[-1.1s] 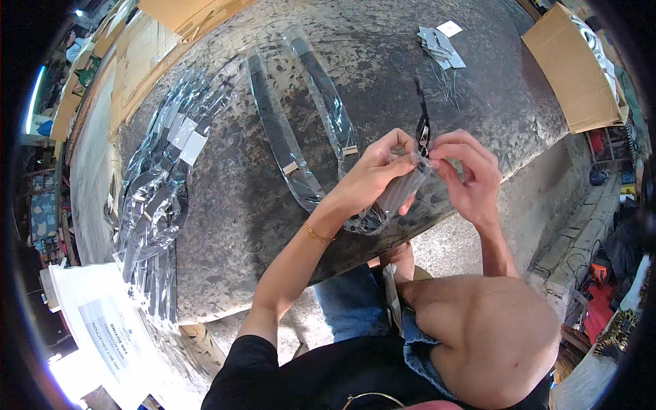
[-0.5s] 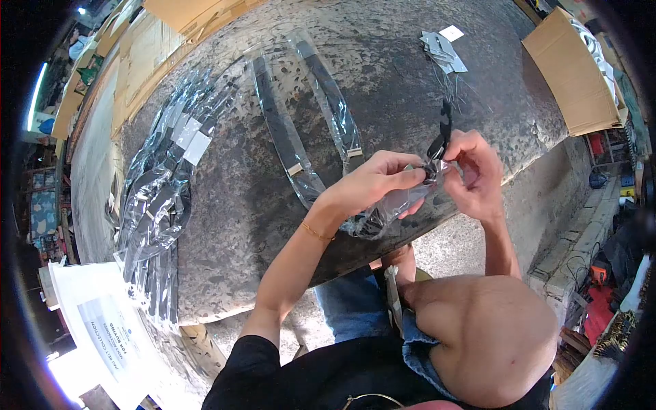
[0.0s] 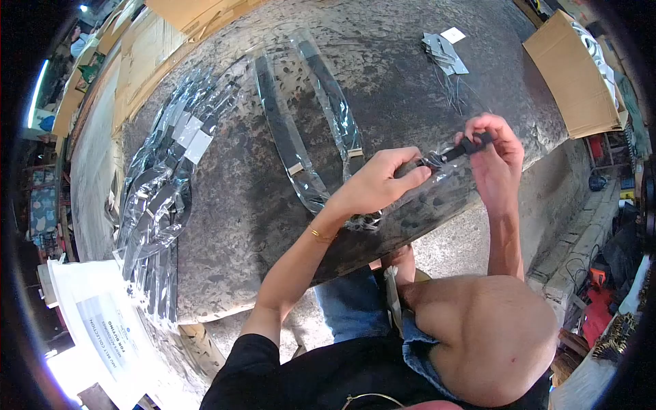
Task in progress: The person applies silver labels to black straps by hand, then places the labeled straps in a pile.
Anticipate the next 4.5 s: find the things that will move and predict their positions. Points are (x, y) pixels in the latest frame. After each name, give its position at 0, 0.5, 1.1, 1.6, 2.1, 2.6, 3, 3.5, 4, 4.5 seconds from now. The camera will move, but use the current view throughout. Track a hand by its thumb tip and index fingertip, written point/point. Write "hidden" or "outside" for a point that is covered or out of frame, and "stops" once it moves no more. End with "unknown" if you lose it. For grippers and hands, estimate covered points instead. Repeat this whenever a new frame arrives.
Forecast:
black suspender strap in clear plastic sleeve: (367, 219) (374, 219) (375, 220) (376, 216) (389, 187) (394, 222) (396, 227) (394, 227) (394, 221) (391, 220)
left hand: (427, 173)/(419, 177) (429, 165)/(419, 161) (433, 168)/(429, 167) (437, 173)/(433, 164) (410, 195)/(412, 167) (422, 162)/(434, 159) (408, 168)/(421, 165) (400, 174)/(409, 171) (423, 165)/(428, 177) (427, 167)/(425, 179)
right hand: (465, 138)/(466, 126) (434, 152)/(438, 139) (453, 143)/(445, 141) (464, 135)/(461, 134) (561, 92)/(554, 83) (437, 115)/(434, 105) (416, 129)/(413, 117) (405, 144)/(403, 143) (431, 117)/(430, 105) (479, 104)/(447, 82)

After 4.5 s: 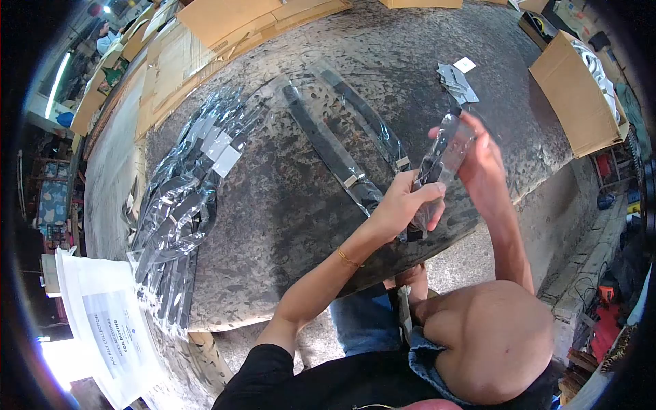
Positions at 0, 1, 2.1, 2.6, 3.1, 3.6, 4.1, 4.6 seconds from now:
black suspender strap in clear plastic sleeve: (412, 232) (423, 229) (423, 224) (425, 218) (496, 197) (357, 180) (163, 175) (157, 190)
left hand: (444, 185)/(441, 196) (459, 204)/(458, 200) (466, 225)/(469, 224) (424, 250)/(446, 215) (415, 215)/(426, 197) (274, 246)/(257, 230) (126, 273)/(116, 261) (254, 280)/(240, 260)
right hand: (486, 129)/(460, 111) (481, 123)/(446, 136) (479, 144)/(446, 152) (536, 125)/(508, 122) unknown

